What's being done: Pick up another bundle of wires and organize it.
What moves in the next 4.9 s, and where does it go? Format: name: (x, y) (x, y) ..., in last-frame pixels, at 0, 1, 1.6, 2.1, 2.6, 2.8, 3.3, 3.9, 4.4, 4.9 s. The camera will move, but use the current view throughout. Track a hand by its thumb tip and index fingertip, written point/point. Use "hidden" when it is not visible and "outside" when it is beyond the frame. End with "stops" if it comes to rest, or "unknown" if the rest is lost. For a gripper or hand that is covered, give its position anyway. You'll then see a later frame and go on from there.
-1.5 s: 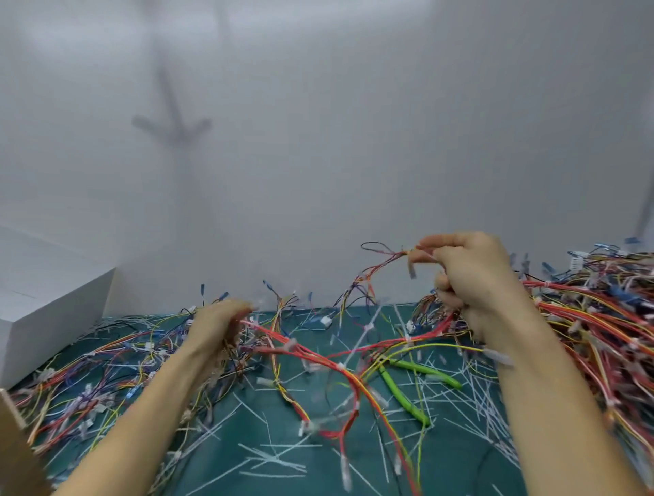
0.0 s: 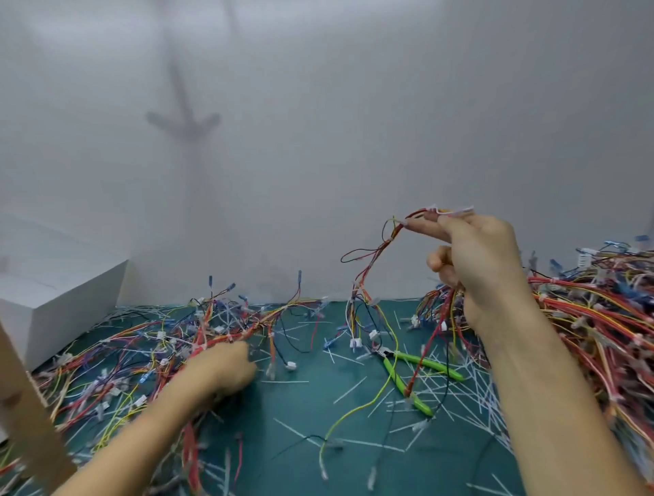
multicolored wire bundle: (225, 343) (243, 337) hidden hidden hidden hidden hidden hidden hidden hidden
multicolored wire bundle: (388, 251) (388, 238) (381, 236) (337, 281) (337, 257) (348, 264) (375, 265) (391, 255) (384, 250) (391, 247)
left hand: (248, 360)/(242, 360) (315, 349)/(315, 339) (322, 269)/(335, 301) (292, 207)/(330, 233) (334, 167)/(325, 149) (361, 184)/(338, 143) (403, 248)/(395, 198) (307, 213)/(319, 220) (318, 220)/(318, 217) (315, 208)/(320, 208)
right hand: (442, 222)/(424, 222) (437, 198)/(416, 199) (427, 199)/(409, 192) (380, 310)/(339, 284) (394, 311)/(354, 297) (394, 236)/(369, 228) (391, 214)/(380, 212) (407, 209)/(390, 212) (399, 209)/(380, 213) (403, 199)/(384, 202)

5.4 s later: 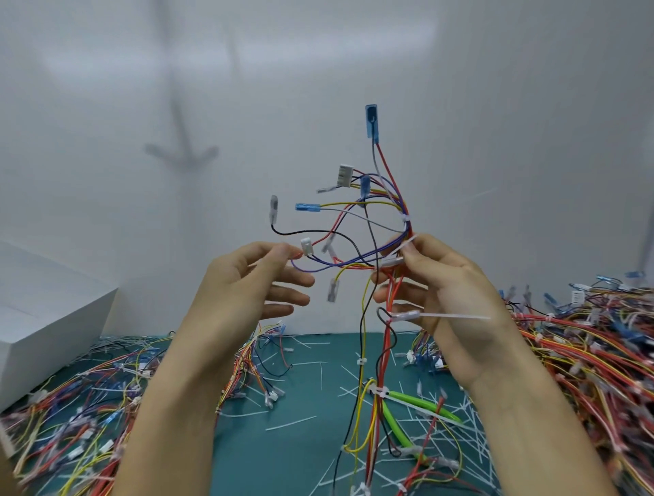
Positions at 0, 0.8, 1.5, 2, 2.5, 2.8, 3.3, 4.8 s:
multicolored wire bundle: (386, 291) (356, 288) (357, 290) (342, 300) (338, 296) (335, 295) (358, 294) (360, 305)
left hand: (286, 241)/(303, 254) (325, 248)/(323, 248) (333, 251)/(326, 245) (347, 268)/(321, 270) (339, 253)/(325, 256) (328, 250)/(296, 250) (309, 245)/(339, 241) (376, 309)/(365, 300)
right hand: (397, 243)/(388, 255) (384, 242)/(352, 251) (363, 282)/(348, 274) unknown

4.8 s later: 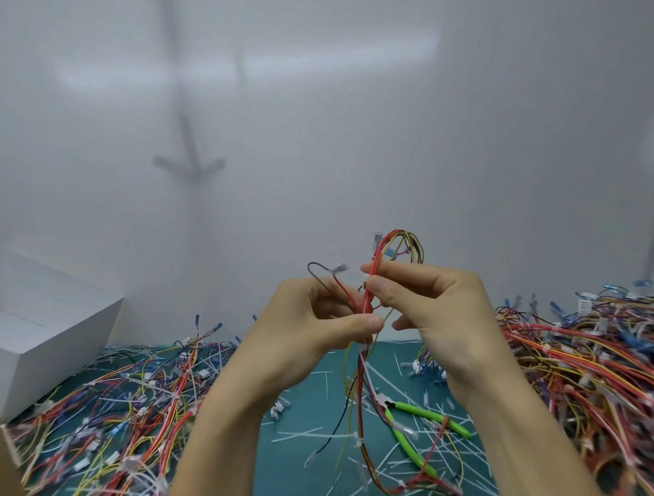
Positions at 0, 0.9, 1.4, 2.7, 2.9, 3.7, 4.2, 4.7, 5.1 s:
multicolored wire bundle: (368, 317) (329, 307) (329, 305) (387, 292) (390, 289) (368, 296) (322, 330) (311, 324) (369, 309)
left hand: (384, 321)/(372, 311) (317, 269)/(312, 257) (312, 252)/(304, 244) (392, 376)/(388, 384) (373, 376)/(367, 377) (305, 379)/(337, 350) (318, 307)/(334, 293) (329, 267)/(313, 257) (395, 304)/(368, 267)
right hand: (369, 278)/(365, 262) (343, 318)/(331, 335) (327, 321)/(314, 322) (395, 258)/(374, 252) (402, 253)/(380, 246) (375, 290)/(356, 284) (331, 361)/(317, 357) (394, 306)/(370, 290) (379, 261)/(369, 263)

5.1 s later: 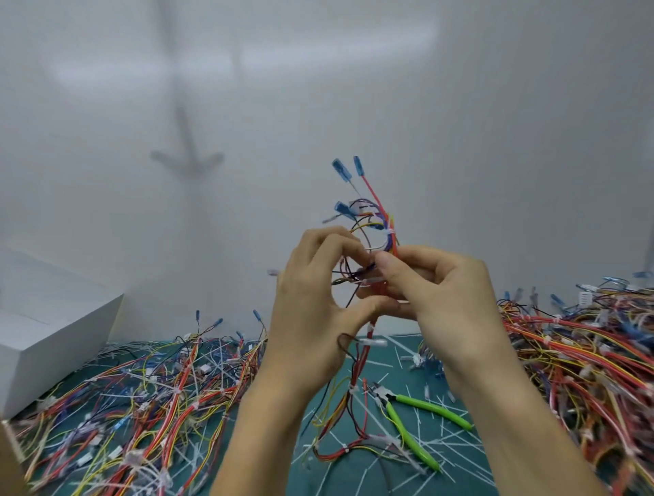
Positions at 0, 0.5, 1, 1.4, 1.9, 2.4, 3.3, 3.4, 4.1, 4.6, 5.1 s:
multicolored wire bundle: (370, 302) (403, 291) (400, 289) (403, 288) (406, 288) (390, 298) (319, 313) (321, 309) (322, 272) (323, 291) (411, 318)
left hand: (396, 297)/(369, 260) (336, 256)/(321, 236) (318, 260)/(322, 247) (330, 259)/(329, 243) (390, 382)/(386, 379) (343, 356)/(361, 344) (312, 274)/(317, 252) (314, 271)/(315, 250) (278, 246)/(277, 236) (330, 274)/(339, 244) (379, 369)/(408, 351)
right hand: (379, 253)/(369, 255) (424, 245)/(408, 244) (414, 248)/(394, 254) (418, 248)/(399, 251) (438, 239)/(423, 236) (457, 233)/(443, 234) (378, 275)/(355, 276) (352, 302)/(341, 301) (370, 298)/(362, 295) (392, 291)/(369, 276) (428, 253)/(400, 257)

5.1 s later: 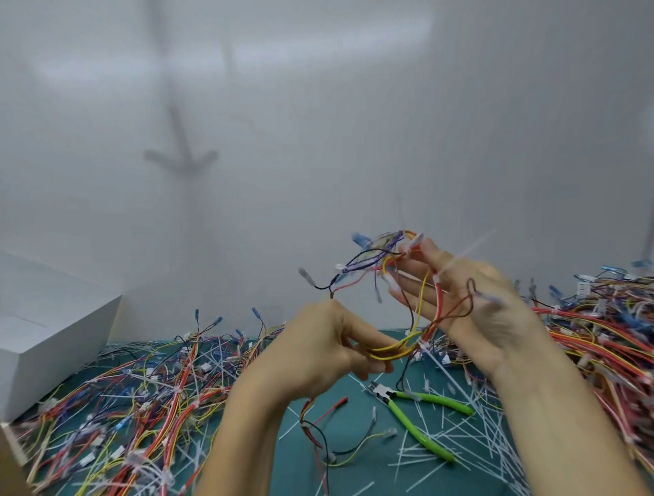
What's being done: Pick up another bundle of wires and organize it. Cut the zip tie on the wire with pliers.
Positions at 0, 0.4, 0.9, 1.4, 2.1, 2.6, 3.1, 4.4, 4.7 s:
multicolored wire bundle: (409, 312) (402, 294) (357, 301) (328, 340) (317, 333) (296, 335) (303, 331) (317, 318) (321, 318)
green-handled cutting pliers: (417, 410) (417, 410) (417, 410) (417, 410) (409, 412) (400, 402) (412, 270) (360, 283) (362, 286)
left hand: (378, 363)/(407, 345) (287, 304)/(335, 299) (283, 243)/(309, 244) (310, 258)/(339, 264) (301, 256)/(306, 279) (292, 260)/(308, 254) (291, 244)/(326, 249) (307, 243)/(324, 245) (317, 248)/(336, 248)
right hand: (424, 246)/(397, 251) (409, 250)/(391, 241) (355, 279)/(340, 269) (322, 303)/(303, 307) (428, 383)/(414, 372) (411, 374)/(405, 358) (373, 280)/(420, 277) (336, 281)/(365, 307) (335, 278)/(365, 312)

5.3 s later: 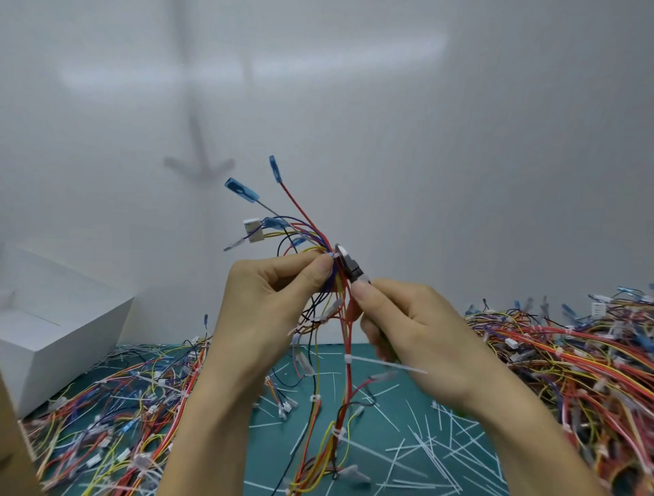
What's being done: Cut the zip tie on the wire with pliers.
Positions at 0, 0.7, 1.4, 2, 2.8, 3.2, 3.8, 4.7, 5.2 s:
multicolored wire bundle: (335, 327) (340, 329) (335, 328) (330, 327) (333, 327) (330, 328) (342, 332) (388, 294) (363, 287)
green-handled cutting pliers: (366, 288) (370, 287) (370, 296) (381, 321) (376, 298) (371, 299) (397, 301) (449, 273) (418, 287)
left hand: (336, 256)/(358, 255) (343, 251)/(366, 257) (324, 251)/(344, 267) (329, 248)/(341, 274) (331, 250)/(346, 269) (333, 252)/(349, 266) (325, 260)/(339, 265) (369, 262)/(383, 271) (365, 265)/(357, 257)
right hand: (350, 280)/(361, 329) (352, 276)/(371, 326) (348, 288)/(367, 332) (349, 285)/(351, 335) (348, 284)/(359, 328) (353, 284)/(359, 334) (351, 292)/(358, 311) (420, 247)/(415, 263) (387, 259)/(375, 281)

